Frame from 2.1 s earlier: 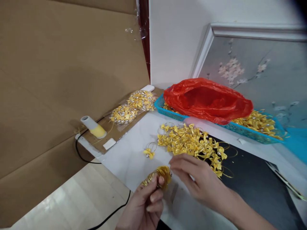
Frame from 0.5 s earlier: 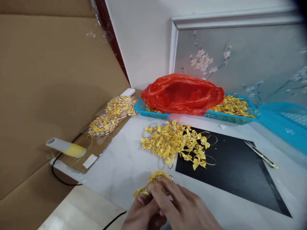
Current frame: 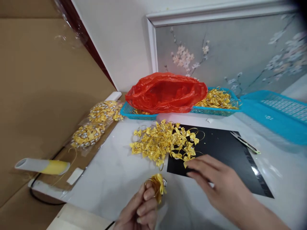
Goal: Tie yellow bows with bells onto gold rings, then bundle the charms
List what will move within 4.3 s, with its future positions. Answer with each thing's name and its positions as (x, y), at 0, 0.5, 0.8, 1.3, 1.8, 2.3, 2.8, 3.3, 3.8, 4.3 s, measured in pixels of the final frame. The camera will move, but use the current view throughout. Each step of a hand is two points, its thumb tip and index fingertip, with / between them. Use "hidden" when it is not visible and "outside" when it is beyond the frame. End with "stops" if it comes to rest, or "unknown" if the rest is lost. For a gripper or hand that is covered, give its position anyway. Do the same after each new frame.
bundle of yellow bow charms on gold rings: (150, 188) (160, 183) (155, 182) (151, 191) (154, 193) (159, 198) (160, 195) (158, 196) (157, 194) (154, 198)
yellow bow charm with bell and ring: (188, 162) (209, 156) (194, 176) (172, 192) hidden hidden hidden hidden hidden hidden
right hand: (193, 170)/(185, 166) (212, 152)/(211, 156) (198, 172)/(196, 179) (173, 193)/(164, 191) (172, 204)/(159, 190) (183, 190)/(177, 179) (178, 196)/(174, 201) (178, 197)/(174, 207) (178, 200)/(168, 200) (182, 202)/(171, 210)

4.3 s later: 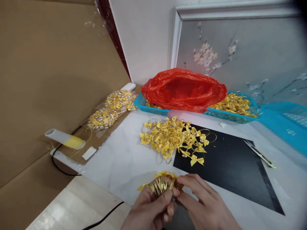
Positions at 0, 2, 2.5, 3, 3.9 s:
bundle of yellow bow charms on gold rings: (161, 183) (163, 191) (163, 193) (166, 197) (162, 196)
right hand: (188, 191)/(176, 196) (189, 184)/(176, 189) (187, 186)/(173, 193) (188, 194)/(169, 200) (180, 192)/(159, 199)

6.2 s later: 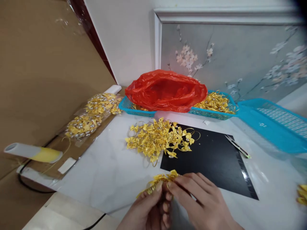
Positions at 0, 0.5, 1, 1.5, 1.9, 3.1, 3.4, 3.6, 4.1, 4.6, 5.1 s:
bundle of yellow bow charms on gold rings: (157, 183) (156, 178) (153, 181) (154, 181) (149, 183) (159, 184) (158, 182) (156, 184) (158, 183) (155, 185) (153, 187)
yellow bow charm with bell and ring: (189, 139) (189, 139) (190, 141) (172, 177) (162, 180) hidden hidden hidden hidden hidden hidden
yellow bow charm with bell and ring: hidden hidden hidden (183, 149) (183, 149) (183, 149) (183, 149) (178, 168) (189, 169) (186, 183) (168, 178)
yellow bow charm with bell and ring: hidden hidden hidden hidden hidden (172, 167) (172, 167) (172, 167) (189, 163) (188, 151) (188, 151)
left hand: (165, 185)/(169, 192) (157, 183)/(159, 181) (155, 185)/(157, 183) (162, 183)/(164, 183) (161, 185)/(162, 191) (160, 184)/(161, 189) (158, 184)/(159, 187) (156, 184)/(157, 187) (159, 185)/(161, 187) (162, 187)/(164, 187) (161, 188)/(164, 192)
right hand: (182, 193)/(170, 187) (190, 174)/(178, 172) (194, 137)/(197, 144) (173, 192)/(162, 186) (175, 193)/(162, 195) (196, 152)/(193, 150) (186, 148)/(182, 151) (179, 154)/(177, 159) (191, 155)/(194, 163) (182, 164)/(185, 170) (173, 190)/(162, 192)

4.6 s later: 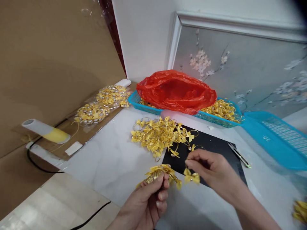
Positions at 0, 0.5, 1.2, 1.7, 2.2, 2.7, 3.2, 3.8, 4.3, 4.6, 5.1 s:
bundle of yellow bow charms on gold rings: (159, 175) (158, 177) (163, 179) (169, 185) (164, 180) (161, 181) (159, 180) (157, 176) (156, 175) (156, 180) (161, 180)
yellow bow charm with bell and ring: (192, 176) (176, 167) hidden hidden hidden hidden hidden hidden hidden hidden hidden
yellow bow charm with bell and ring: (193, 148) (193, 148) (193, 148) (193, 148) (193, 148) (192, 152) (194, 176) (170, 171) hidden hidden hidden
yellow bow charm with bell and ring: (175, 153) (175, 153) (175, 153) (175, 153) (175, 153) (175, 153) (175, 153) (175, 153) (175, 153) (174, 153) (179, 171)
left hand: (166, 177)/(167, 179) (165, 178)/(166, 183) (169, 183)/(169, 188) (168, 187)/(172, 189) (164, 179)/(167, 180) (168, 182)/(165, 187) (172, 187)/(170, 178) (169, 182)/(169, 184) (159, 179)/(161, 178) (154, 183)/(155, 182) (161, 179)/(161, 185)
right hand: (186, 160)/(188, 167) (177, 181)/(166, 183) (185, 173)/(176, 171) (189, 183)/(181, 182) (202, 152)/(204, 149) (204, 158)/(197, 156) (193, 164)/(196, 176) (173, 193)/(164, 179) (174, 181)/(164, 177) (175, 145)/(178, 151) (182, 162)/(186, 166)

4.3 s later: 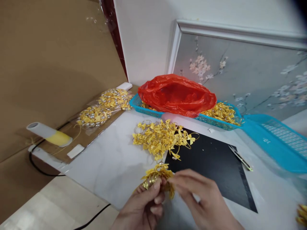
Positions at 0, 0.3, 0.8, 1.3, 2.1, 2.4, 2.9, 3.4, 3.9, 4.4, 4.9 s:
bundle of yellow bow charms on gold rings: (158, 178) (159, 182) (163, 183) (157, 178) (161, 179) (161, 178) (162, 187) (168, 196) (169, 189) (167, 185) (169, 182)
yellow bow charm with bell and ring: (176, 156) (176, 156) (181, 174) (168, 172) hidden hidden hidden hidden hidden hidden hidden
yellow bow charm with bell and ring: hidden hidden (185, 142) (185, 142) (185, 143) (186, 153) (182, 209) hidden hidden hidden hidden
yellow bow charm with bell and ring: (191, 139) (191, 139) (191, 139) (191, 139) (191, 139) (191, 139) (191, 139) (191, 139) (191, 139) (191, 138) (193, 168)
left hand: (162, 182)/(163, 181) (157, 186)/(158, 185) (163, 182)/(164, 188) (163, 180)/(166, 180) (158, 183)/(162, 187) (160, 179)/(163, 180) (173, 190)/(171, 199) (177, 201)/(172, 203) (171, 193)/(169, 185) (167, 191)/(165, 184) (170, 191)/(169, 185)
right hand: (177, 184)/(166, 180) (177, 148)/(179, 153) (184, 165)/(188, 169) (172, 187)/(162, 188) (189, 148)/(188, 150) (199, 153)/(197, 155) (184, 200)/(176, 211) (179, 193)/(177, 203) (190, 164)/(179, 166) (195, 132)/(196, 135) (200, 157)/(198, 162)

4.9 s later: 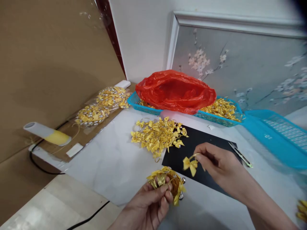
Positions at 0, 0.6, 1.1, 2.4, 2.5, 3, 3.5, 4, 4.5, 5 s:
bundle of yellow bow charms on gold rings: (166, 180) (161, 178) (159, 174) (149, 179) (149, 177) (151, 181) (153, 180) (151, 181) (151, 177) (152, 177)
yellow bow charm with bell and ring: (190, 166) (173, 171) hidden hidden hidden hidden hidden hidden hidden hidden
yellow bow charm with bell and ring: hidden hidden hidden (176, 145) (176, 145) (176, 145) (176, 145) (176, 144) (171, 161) (183, 154)
yellow bow charm with bell and ring: hidden hidden hidden hidden hidden hidden hidden hidden (173, 164) (178, 186)
yellow bow charm with bell and ring: hidden hidden hidden hidden hidden hidden hidden hidden (168, 161) (181, 158)
left hand: (167, 189)/(166, 183) (168, 184)/(168, 180) (160, 179)/(163, 177) (165, 181)/(167, 180) (164, 181)/(166, 178) (163, 183)/(164, 188) (161, 180)/(163, 191) (158, 179)/(158, 183) (159, 176)/(163, 176) (157, 178)/(160, 177)
right hand: (197, 154)/(196, 159) (182, 194)/(165, 180) (173, 198)/(159, 190) (172, 177)/(168, 183) (169, 185)/(160, 185) (174, 184)/(162, 178) (172, 185)/(162, 193) (180, 137)/(177, 140) (177, 154)/(177, 157) (186, 147)/(184, 150)

